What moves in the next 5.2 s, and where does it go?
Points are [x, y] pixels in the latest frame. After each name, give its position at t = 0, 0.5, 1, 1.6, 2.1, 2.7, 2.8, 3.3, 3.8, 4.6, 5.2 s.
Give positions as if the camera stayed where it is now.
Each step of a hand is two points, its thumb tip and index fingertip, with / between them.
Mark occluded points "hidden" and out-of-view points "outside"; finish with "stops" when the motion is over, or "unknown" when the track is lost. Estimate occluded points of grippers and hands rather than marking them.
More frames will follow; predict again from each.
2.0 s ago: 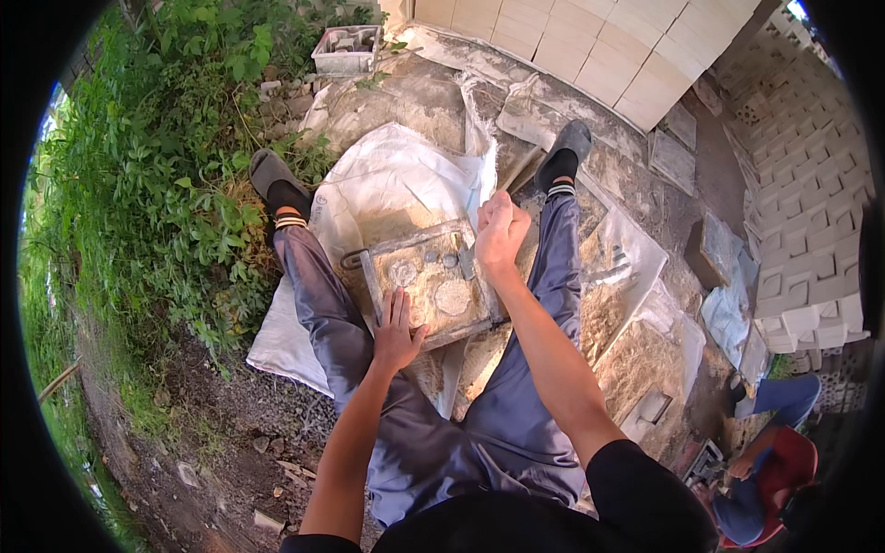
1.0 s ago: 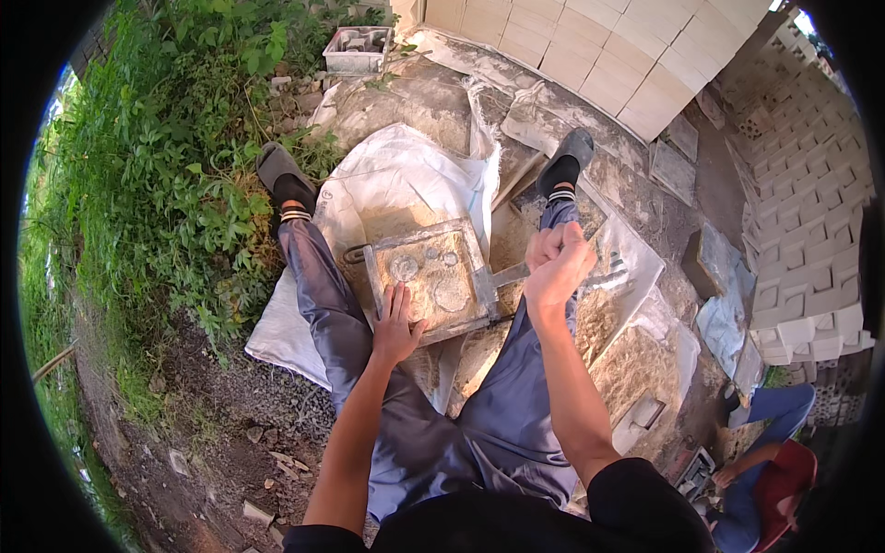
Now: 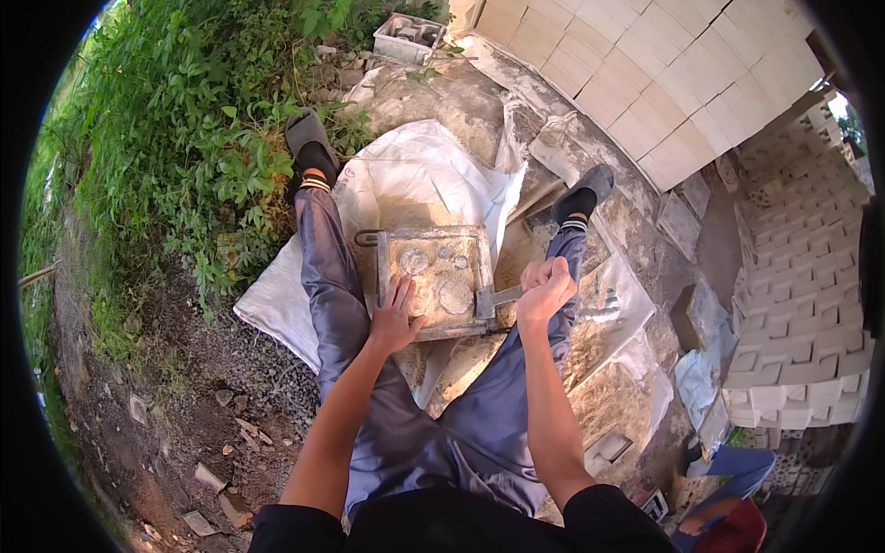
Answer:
metal hand tamper with a flat rectangular head: [513, 293] [494, 253] [488, 260] [466, 266] [449, 261] [435, 260] [416, 279] [413, 274] [427, 266] [427, 277] [417, 265]
left hand: [424, 317]/[411, 283] [424, 318]/[411, 284] [425, 319]/[412, 284] [413, 313]/[386, 286] [396, 301]/[380, 297] [391, 300]/[387, 298] [387, 295]/[391, 294] [385, 294]/[389, 294] [383, 285]/[386, 285] [386, 294]/[389, 295] [385, 295]/[388, 295]
right hand: [565, 257]/[551, 287] [542, 204]/[525, 235] [547, 221]/[521, 254] [507, 222]/[490, 256] [493, 209]/[477, 250] [476, 217]/[457, 260] [445, 238]/[438, 274] [430, 235]/[423, 269] [465, 212]/[447, 256] [450, 259]/[443, 286] [476, 228]/[461, 264]

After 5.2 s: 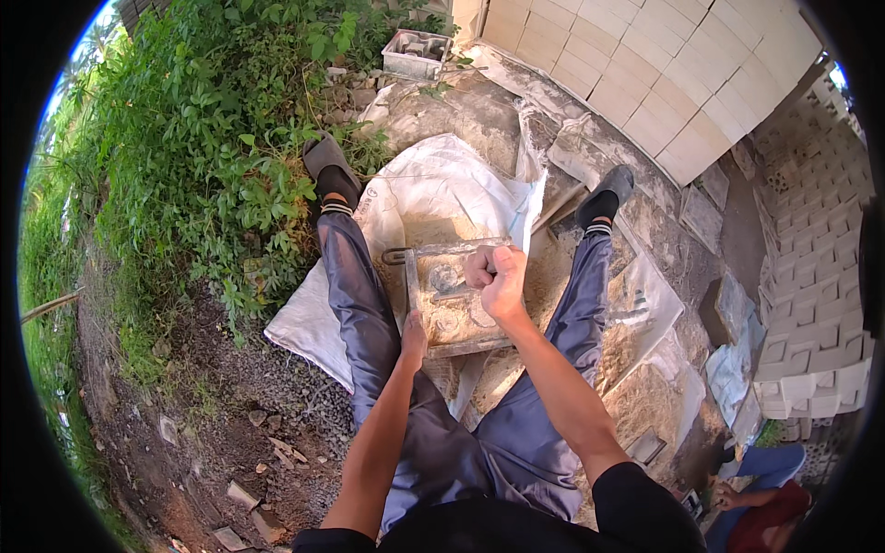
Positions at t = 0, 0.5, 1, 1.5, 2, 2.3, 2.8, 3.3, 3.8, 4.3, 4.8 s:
metal hand tamper with a flat rectangular head: [467, 282] [499, 283] [497, 278] [481, 290] [493, 288] [491, 285] [516, 284] [519, 316] [515, 316] [514, 306] [519, 298]
left hand: [432, 311]/[434, 311] [428, 313]/[432, 313] [429, 311]/[433, 312] [432, 311]/[434, 311] [431, 310]/[434, 313] [426, 306]/[430, 306] [450, 324]/[443, 301] [463, 355]/[457, 325] [472, 353]/[460, 309] stops
right hand: [522, 247]/[508, 281] [557, 243]/[532, 282] [535, 229]/[517, 273] [512, 258]/[504, 287] [521, 258]/[515, 284] [558, 245]/[534, 277] [586, 250]/[549, 268] [582, 284]/[568, 304] [575, 277]/[561, 300] [586, 272]/[564, 295] [586, 266]/[563, 290]

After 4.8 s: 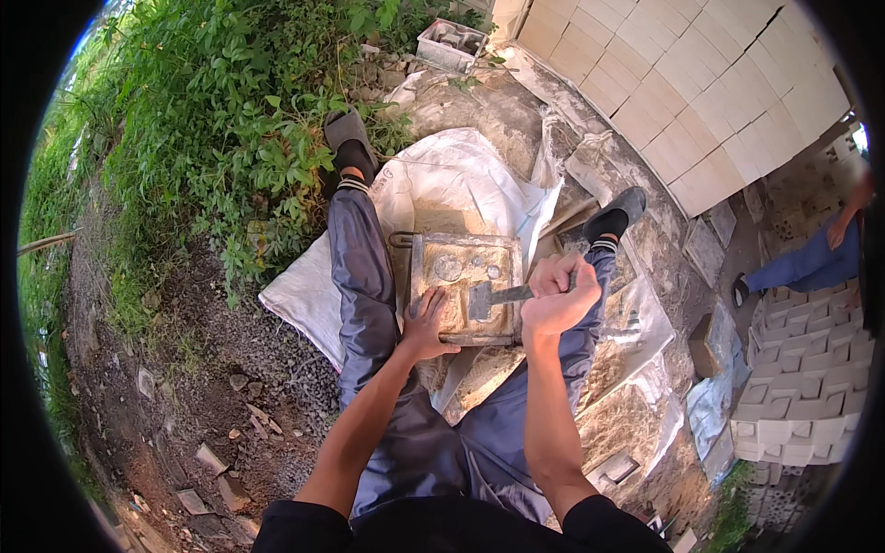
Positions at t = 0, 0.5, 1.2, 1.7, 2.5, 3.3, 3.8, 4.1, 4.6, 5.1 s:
metal hand tamper with a flat rectangular head: [514, 293] [516, 301] [552, 299] [559, 287] [555, 302] [554, 287] [515, 276] [478, 253] [485, 249] [558, 248]
left hand: [458, 349]/[447, 293] [456, 350]/[446, 295] [476, 334]/[481, 304] [448, 327]/[444, 297] [442, 304]/[431, 276] [450, 311]/[461, 297] [549, 268]/[544, 260] [491, 229]/[485, 244] [504, 234]/[498, 244] [546, 254]/[556, 238]
right hand: [588, 268]/[560, 290] [583, 273]/[552, 299] [586, 267]/[570, 297] [564, 255]/[552, 282] [592, 274]/[577, 302] [555, 259]/[547, 278] [498, 296]/[509, 273] [555, 288]/[521, 271] [616, 268]/[586, 229] [615, 220]/[579, 208]

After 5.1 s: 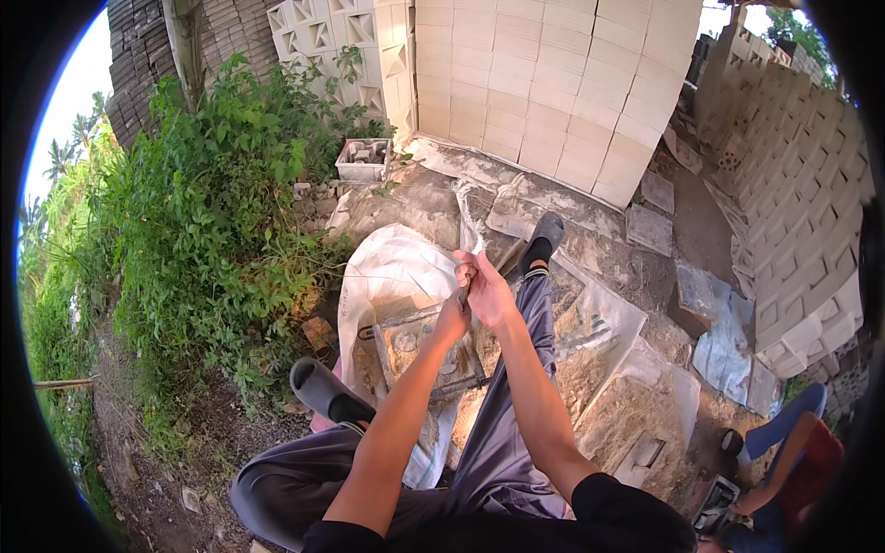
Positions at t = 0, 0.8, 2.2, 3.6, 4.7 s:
metal hand tamper with a flat rectangular head: [465, 290] [447, 313] [448, 296] [428, 345] [440, 334]
left hand: [467, 299]/[471, 284] [455, 328]/[457, 320] [411, 392]/[400, 348] [427, 406]/[407, 356] [425, 406]/[405, 356]
right hand: [486, 252]/[456, 256] [451, 284]/[445, 299] [484, 243]/[484, 271] [432, 322]/[433, 339] [446, 307]/[446, 328]

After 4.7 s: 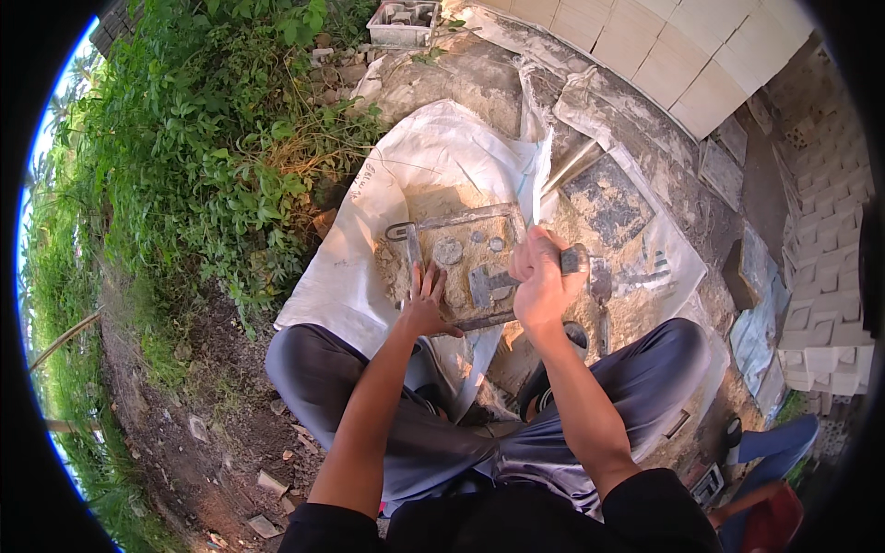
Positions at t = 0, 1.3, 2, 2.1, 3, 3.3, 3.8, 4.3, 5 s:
metal hand tamper with a flat rectangular head: [513, 276] [510, 274] [498, 277] [506, 275] [509, 274] [514, 273] [513, 266] [494, 280] [508, 281]
left hand: [460, 335]/[440, 270] [458, 336]/[439, 271] [454, 334]/[438, 271] [456, 333]/[438, 270] [469, 328]/[445, 276] [467, 316]/[450, 281] [451, 313]/[440, 280] [452, 311]/[444, 281] [439, 300]/[432, 261]
right hand: [527, 236]/[523, 268] [502, 243]/[509, 273] [482, 249]/[488, 278] [494, 241]/[501, 275] [538, 234]/[517, 259] [545, 224]/[526, 255] [544, 232]/[528, 266] [545, 236]/[529, 268] [563, 239]/[543, 273]

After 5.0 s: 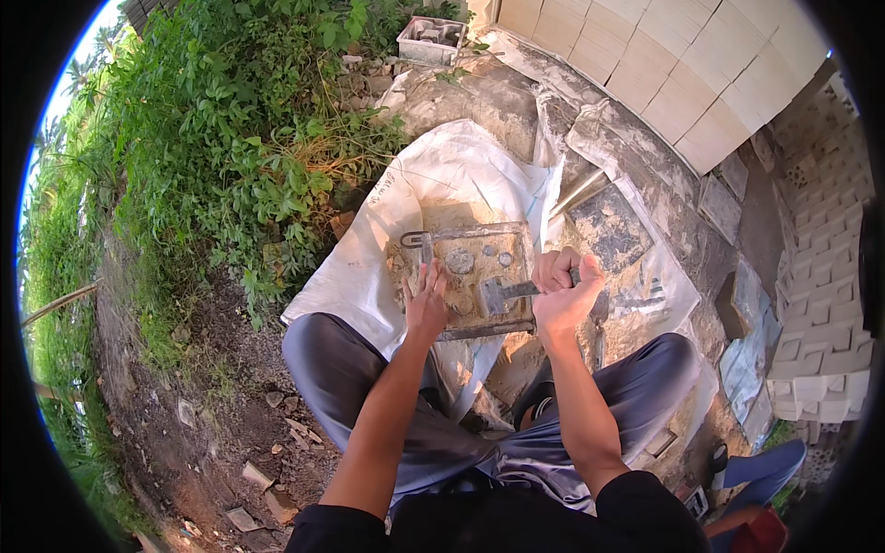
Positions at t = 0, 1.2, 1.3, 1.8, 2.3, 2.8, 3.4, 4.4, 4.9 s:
metal hand tamper with a flat rectangular head: [524, 289] [518, 274] [524, 268] [517, 236] [507, 262] [505, 265] [495, 284] [526, 296] [519, 298]
left hand: [447, 309]/[445, 271] [441, 304]/[446, 294] [442, 305]/[447, 295] [442, 301]/[445, 293] [448, 299]/[451, 294] [447, 297]/[449, 297] [444, 295]/[448, 292] [443, 302]/[449, 295] [441, 302]/[443, 301]
right hand: [577, 255]/[556, 285] [583, 228]/[559, 262] [593, 218]/[568, 252] [576, 191]/[558, 220] [567, 236]/[547, 262] [560, 233]/[539, 260] [541, 232]/[527, 266] [599, 258]/[568, 291] [582, 268]/[550, 296]

